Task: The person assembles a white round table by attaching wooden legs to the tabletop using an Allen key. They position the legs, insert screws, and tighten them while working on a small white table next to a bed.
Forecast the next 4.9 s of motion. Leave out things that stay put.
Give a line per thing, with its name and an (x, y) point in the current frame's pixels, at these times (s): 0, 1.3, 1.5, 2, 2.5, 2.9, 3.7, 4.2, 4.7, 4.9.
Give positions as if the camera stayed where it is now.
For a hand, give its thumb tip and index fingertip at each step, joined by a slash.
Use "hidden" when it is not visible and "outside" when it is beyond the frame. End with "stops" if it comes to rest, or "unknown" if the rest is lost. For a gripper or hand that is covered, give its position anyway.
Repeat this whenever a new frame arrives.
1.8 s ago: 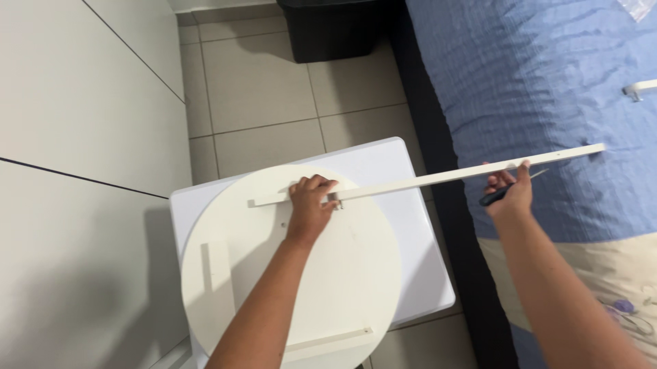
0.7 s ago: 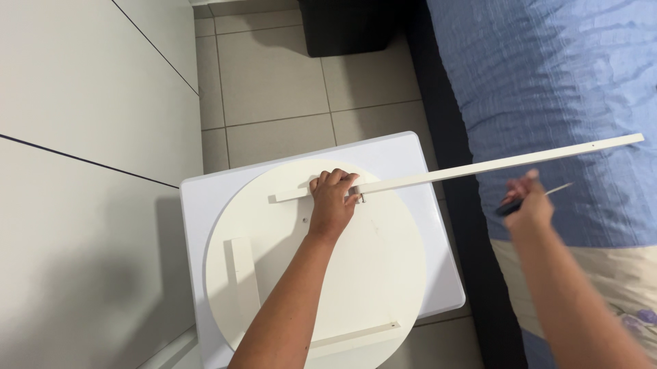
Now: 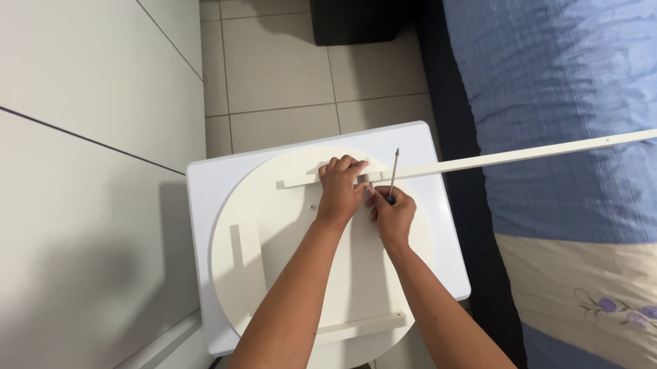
screwdriver with dark blue handle: (392, 189) (382, 234) stops
right hand: (372, 189)/(370, 194) (384, 245)/(382, 237) (383, 244)/(382, 235) (383, 243)/(381, 233) (379, 242)/(388, 245) (377, 238)/(382, 248) (376, 238)/(381, 250) (375, 241)/(384, 244) (385, 229)/(377, 237) (375, 244)/(388, 236)

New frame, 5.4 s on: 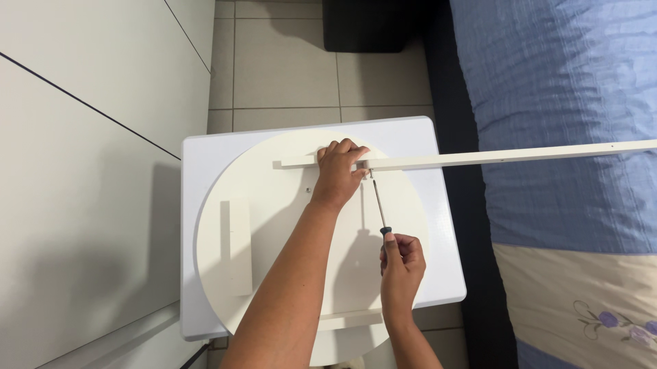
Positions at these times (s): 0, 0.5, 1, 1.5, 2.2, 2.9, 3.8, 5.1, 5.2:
right hand: (389, 234)/(387, 242) (391, 229)/(385, 239) (376, 227)/(383, 239) (377, 230)/(381, 236) (379, 226)/(383, 234) (383, 224)/(373, 235) (371, 233)/(374, 236) (377, 225)/(374, 231) (377, 225)/(376, 229)

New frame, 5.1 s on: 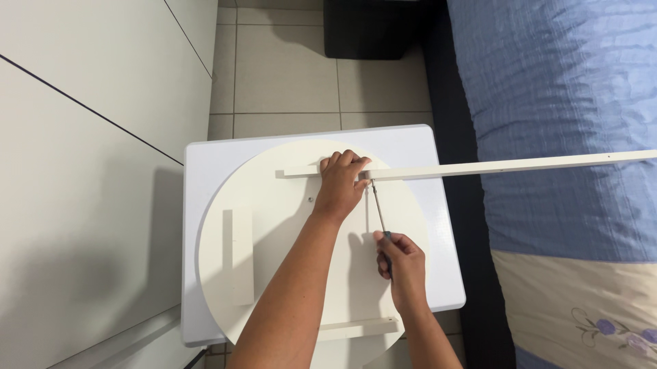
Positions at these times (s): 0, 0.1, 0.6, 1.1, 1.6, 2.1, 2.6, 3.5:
right hand: (380, 234)/(377, 240) (379, 234)/(378, 238) (382, 240)/(384, 245) (386, 237)/(392, 242) (377, 236)/(384, 243) (386, 230)/(378, 243) (378, 238)/(386, 240) (380, 238)/(386, 245)

